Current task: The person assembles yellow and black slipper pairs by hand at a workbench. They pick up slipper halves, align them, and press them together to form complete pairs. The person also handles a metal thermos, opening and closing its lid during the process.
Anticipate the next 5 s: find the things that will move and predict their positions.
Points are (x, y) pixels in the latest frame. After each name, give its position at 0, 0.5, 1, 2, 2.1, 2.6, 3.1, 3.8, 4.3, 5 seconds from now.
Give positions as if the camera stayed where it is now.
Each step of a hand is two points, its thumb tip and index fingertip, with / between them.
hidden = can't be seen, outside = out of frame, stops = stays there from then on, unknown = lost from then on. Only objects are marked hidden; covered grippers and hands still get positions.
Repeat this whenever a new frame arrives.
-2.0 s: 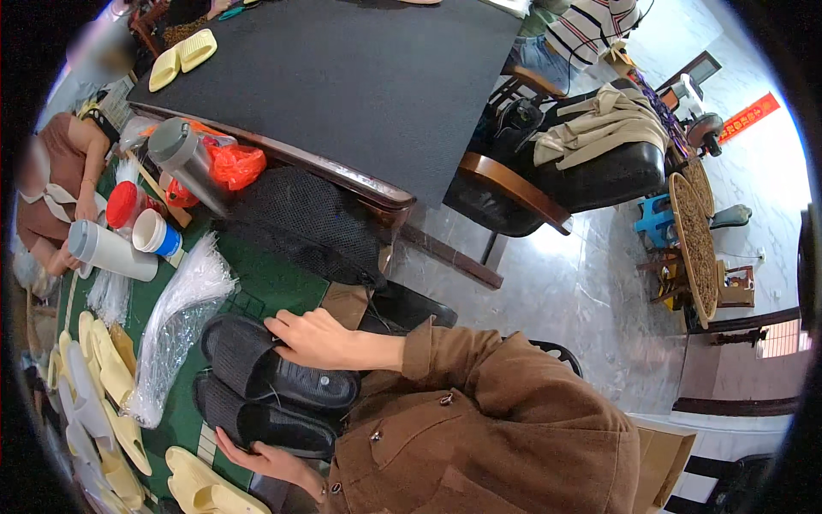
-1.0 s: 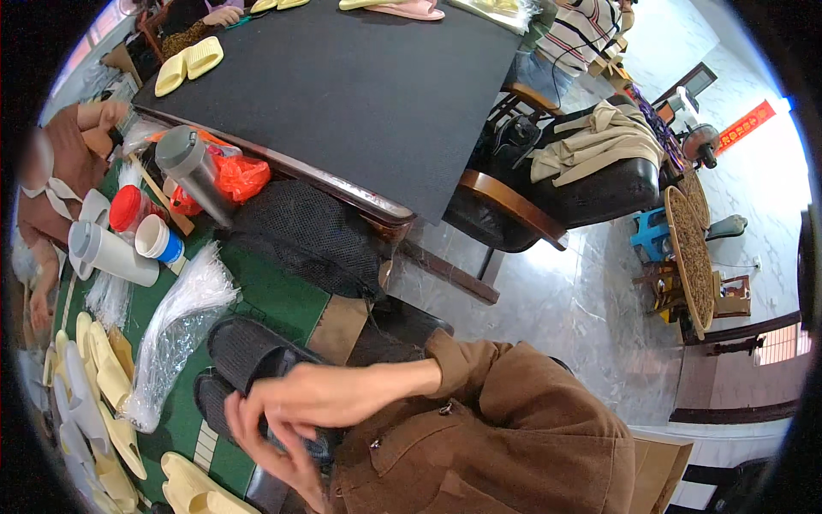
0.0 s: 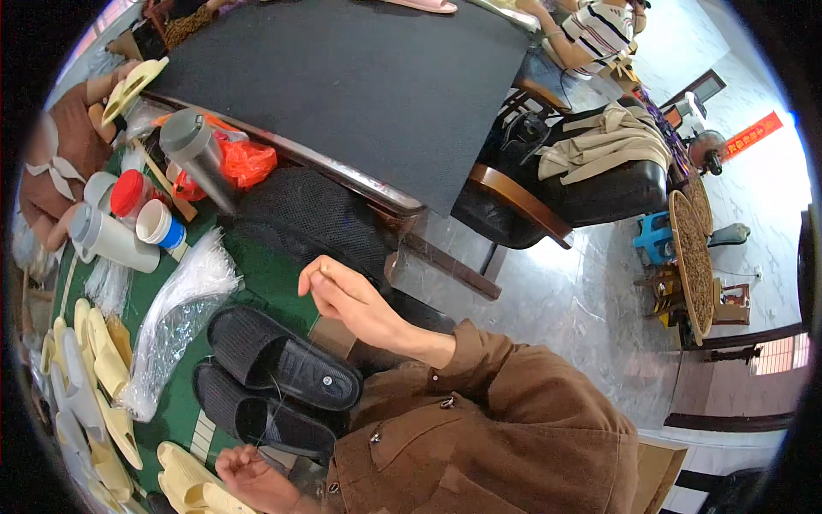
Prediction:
left hand: (223, 466)/(226, 455) (292, 439)/(264, 417) (285, 427)/(255, 409) (282, 382)/(268, 391) (281, 382)/(273, 393) (296, 388)/(255, 386) (286, 370)/(274, 378) (287, 369)/(278, 384) (283, 362)/(273, 388) (295, 402)/(253, 400)
right hand: (313, 273)/(302, 292) (311, 304)/(297, 307) (317, 342)/(283, 326) (294, 362)/(286, 362) (296, 359)/(288, 358) (279, 373)/(265, 354) (270, 379)/(277, 358) (276, 379)/(271, 356) (301, 389)/(275, 362) (198, 158)/(199, 97)

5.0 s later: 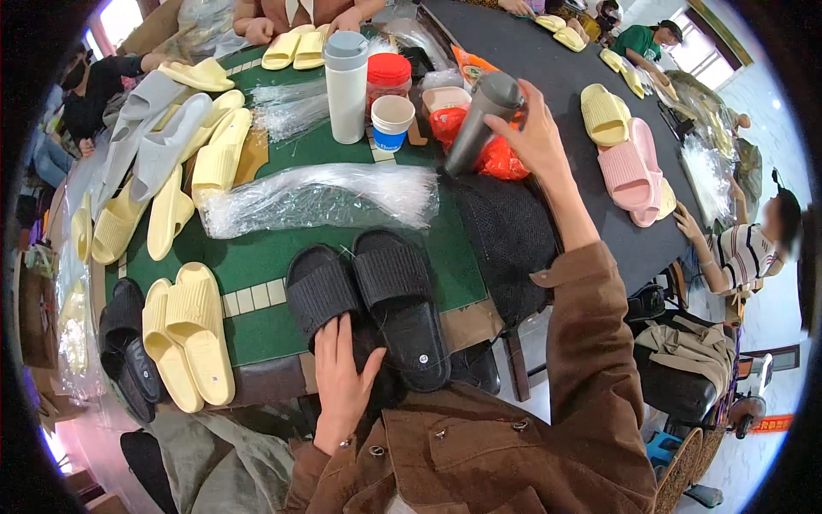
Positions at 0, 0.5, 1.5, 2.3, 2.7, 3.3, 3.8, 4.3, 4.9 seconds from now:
steel thermos with grey lid: (483, 122) (487, 120) (519, 401) (544, 401) (548, 406) (551, 390) (549, 388) (552, 383) (542, 385)
left hand: (377, 350)/(345, 317) (346, 363)/(350, 342) (519, 410)/(517, 357) (524, 414)/(555, 377) (528, 418)/(554, 379) (529, 404)/(553, 365) (527, 404)/(552, 362) stops
right hand: (488, 119)/(521, 81) (482, 111)/(521, 67) (580, 423)/(587, 398) (579, 426)/(587, 401) (576, 432)/(595, 386) (579, 423)/(593, 369) (576, 420)/(585, 373) (598, 402)/(597, 381) (590, 404)/(587, 384)

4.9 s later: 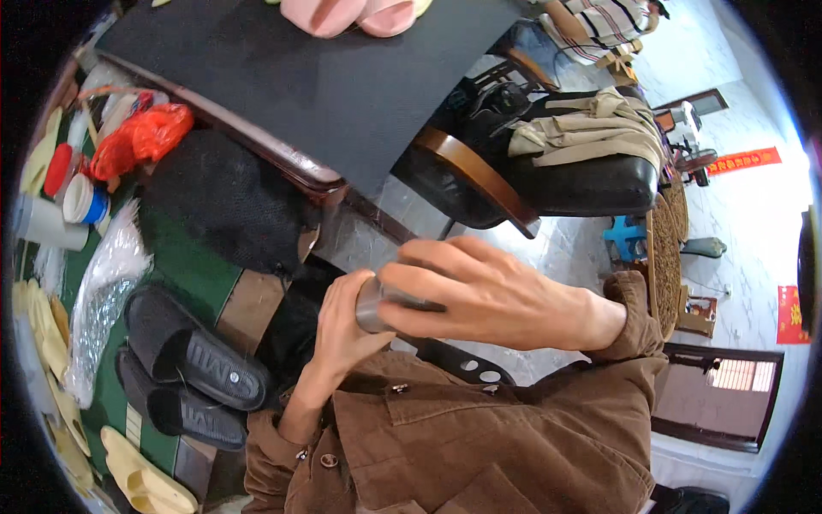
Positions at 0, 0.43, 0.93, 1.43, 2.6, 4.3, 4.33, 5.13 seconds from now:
steel thermos with grey lid: (383, 306) (397, 305) (398, 315) (402, 314) (511, 129) (496, 143) (496, 143) (489, 144)
left hand: (394, 328)/(370, 273) (398, 327)/(369, 275) (392, 329)/(372, 277) (395, 328)/(378, 275) (364, 327)/(354, 285) (349, 323)/(341, 288) (349, 323)/(341, 289) (342, 322)/(337, 291)
right hand: (434, 315)/(391, 306) (424, 342)/(407, 267) (427, 348)/(402, 271) (426, 352)/(410, 281) (511, 124)/(549, 104) (482, 148)/(510, 128) (482, 148)/(509, 128) (476, 153)/(503, 131)

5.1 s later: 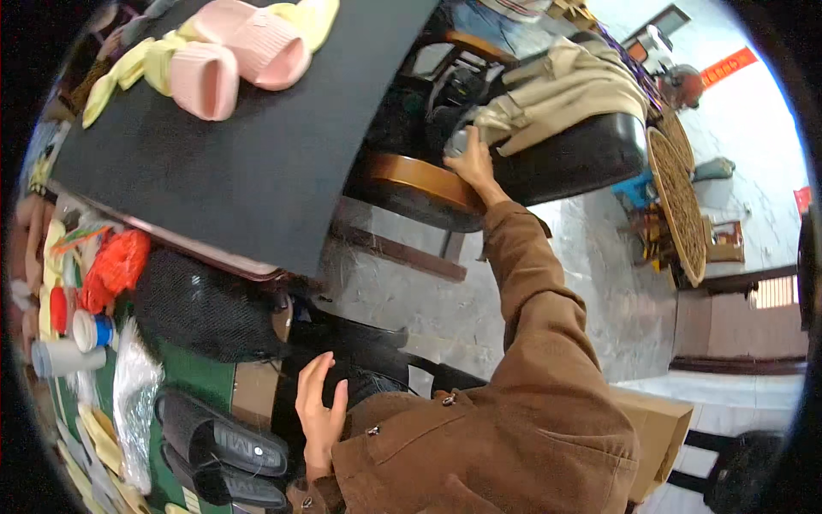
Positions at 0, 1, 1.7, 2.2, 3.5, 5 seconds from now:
steel thermos with grey lid: (456, 144) (373, 408) (287, 458) (282, 450) (264, 449) (264, 424)
left hand: (342, 380)/(328, 355) (390, 398)/(308, 353) (349, 442)/(263, 407) (335, 435)/(256, 409) (315, 444)/(245, 410) (312, 420)/(237, 401)
right hand: (446, 158)/(466, 125) (429, 418)/(363, 341) (317, 512)/(214, 499) (311, 505)/(219, 459) (309, 479)/(222, 490) (296, 470)/(203, 385)

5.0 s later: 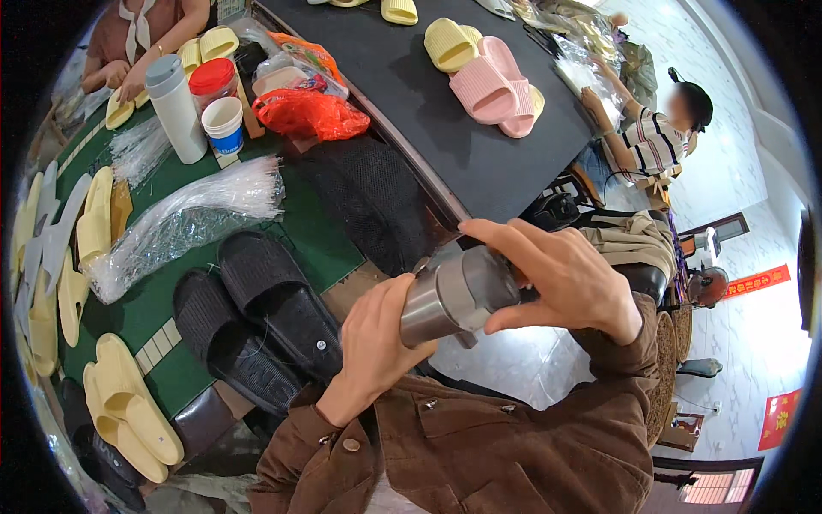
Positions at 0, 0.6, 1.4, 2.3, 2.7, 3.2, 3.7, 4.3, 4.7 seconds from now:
steel thermos with grey lid: (439, 301) (442, 304) (452, 311) (444, 308) (453, 310) (443, 293) (349, 97) (320, 95) (313, 99)
left hand: (425, 336)/(411, 276) (428, 335)/(417, 277) (439, 343)/(428, 282) (428, 336)/(425, 281) (435, 339)/(429, 277) (441, 327)/(416, 255) (377, 306)/(362, 259) (325, 333)/(315, 302) (299, 350)/(287, 324)
right hand: (490, 328)/(473, 234) (485, 306)/(488, 237) (497, 341)/(492, 249) (506, 311)/(482, 250) (495, 334)/(474, 255) (475, 328)/(461, 227) (382, 89)/(418, 19) (328, 82)/(347, 31) (316, 86)/(330, 35)

